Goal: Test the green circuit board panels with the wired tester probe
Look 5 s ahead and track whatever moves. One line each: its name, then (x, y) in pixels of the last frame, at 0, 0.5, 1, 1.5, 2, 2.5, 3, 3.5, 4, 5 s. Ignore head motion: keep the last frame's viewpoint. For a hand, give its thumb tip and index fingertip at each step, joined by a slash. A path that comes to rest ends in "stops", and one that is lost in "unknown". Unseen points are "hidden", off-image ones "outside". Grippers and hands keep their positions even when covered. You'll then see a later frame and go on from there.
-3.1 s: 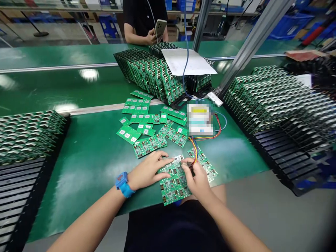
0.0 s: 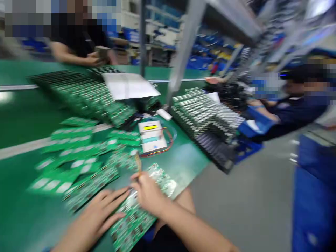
tester probe with multicolored wires: hidden hidden (138, 177) (138, 184) (138, 183) (142, 182) (160, 179) (155, 171) stops
green circuit board panel: (162, 181) (162, 181) (162, 181) (162, 181) (162, 181) (162, 181) (154, 196) stops

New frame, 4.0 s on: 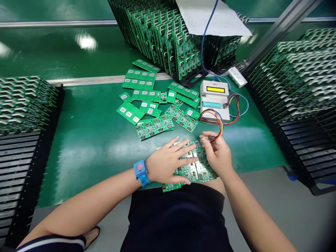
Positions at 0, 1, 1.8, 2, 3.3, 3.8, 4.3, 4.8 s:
tester probe with multicolored wires: (211, 139) (211, 139) (211, 140) (209, 140) (212, 139) (217, 149) (215, 150) (214, 151)
left hand: (190, 186)/(198, 159) (191, 182)/(201, 166) (191, 185)/(193, 153) (191, 186)/(192, 151) (192, 186)/(198, 152) stops
right hand: (204, 140)/(203, 133) (205, 140)/(203, 135) (204, 140)/(203, 135) (204, 140)/(202, 135) (205, 140)/(204, 136) (211, 150)/(210, 144) (207, 151)/(206, 145) (208, 150)/(206, 145)

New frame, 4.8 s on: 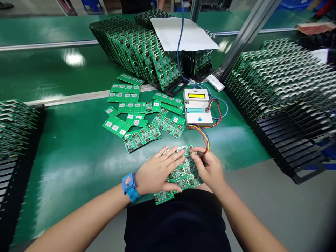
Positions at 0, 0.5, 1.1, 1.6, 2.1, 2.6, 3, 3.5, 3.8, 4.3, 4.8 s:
tester probe with multicolored wires: (201, 155) (201, 153) (201, 152) (201, 153) (201, 152) (201, 153) (206, 158) (208, 164) stops
left hand: (183, 194)/(187, 157) (183, 194)/(186, 158) (182, 195)/(183, 168) (182, 195)/(186, 162) (182, 196)/(186, 159) unknown
right hand: (195, 155)/(192, 150) (195, 155)/(193, 150) (194, 154)/(192, 149) (195, 154)/(192, 149) (194, 155)/(192, 149) (194, 155)/(192, 149) (199, 158)/(198, 154) (200, 165)/(198, 160) stops

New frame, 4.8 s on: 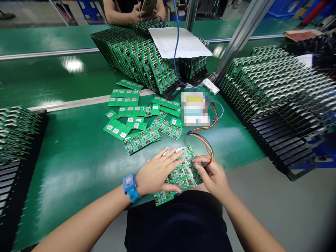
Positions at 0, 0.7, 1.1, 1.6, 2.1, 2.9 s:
tester probe with multicolored wires: (204, 164) (204, 164) (204, 164) (204, 165) (204, 164) (210, 174)
right hand: (198, 167)/(195, 162) (198, 167)/(195, 162) (198, 167)/(194, 163) (197, 167)/(195, 163) (198, 166)/(195, 162) (204, 176)/(201, 171)

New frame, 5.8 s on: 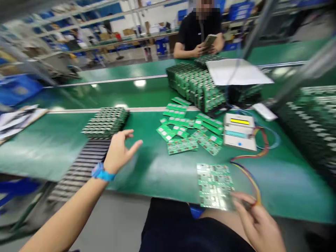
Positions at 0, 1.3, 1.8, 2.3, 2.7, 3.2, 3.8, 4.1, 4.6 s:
tester probe with multicolored wires: (246, 204) hidden hidden hidden hidden hidden (252, 221) stops
green circuit board panel: (207, 185) (161, 182) (101, 134) hidden hidden hidden hidden hidden hidden
green circuit board panel: (224, 187) (224, 187) (189, 161) (169, 146) (102, 135) hidden hidden hidden hidden
green circuit board panel: (182, 146) (182, 146) (182, 146) (182, 146) (182, 146) (182, 146) (183, 154) (174, 167) (182, 174)
green circuit board panel: hidden hidden hidden hidden hidden hidden hidden (186, 155) (202, 161)
left hand: (142, 143)/(136, 131) (157, 178)/(159, 170) (91, 139)/(98, 138) (72, 134)/(73, 130) (77, 136)/(90, 133) (77, 136)/(79, 134) (169, 144)/(170, 139) (169, 158)/(167, 149) (178, 165)/(179, 154)

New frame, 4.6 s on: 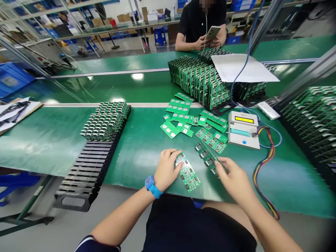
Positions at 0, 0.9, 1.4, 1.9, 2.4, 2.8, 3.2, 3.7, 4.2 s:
tester probe with multicolored wires: (252, 213) (252, 213) (252, 213) (252, 213) (252, 213) (252, 213) (276, 229) (272, 184) (310, 183)
green circuit board panel: (186, 172) (197, 182) stops
green circuit board panel: (208, 159) (239, 172) stops
green circuit board panel: (212, 141) (208, 138) (220, 147) (237, 176) (255, 174) stops
short green circuit board panel: (170, 130) (171, 130) (160, 129) (168, 130) stops
green circuit board panel: (183, 118) (183, 118) (183, 118) (184, 119) (180, 120) (192, 168) (200, 171) (211, 178) (215, 177)
left hand: (183, 163)/(184, 152) (180, 141)/(171, 128) (154, 124)/(157, 125) (177, 122)/(179, 122) (173, 109)/(175, 113) (197, 158)/(198, 149) (214, 200)/(216, 173) (206, 166)/(206, 153) (219, 181)/(221, 160)
right hand: (215, 164)/(215, 162) (210, 145)/(211, 141) (222, 150)/(221, 150) (207, 197)/(203, 179) (220, 189)/(217, 173) (303, 231)/(291, 220) (301, 229)/(295, 234) (261, 181)/(265, 170) (312, 185)/(325, 185)

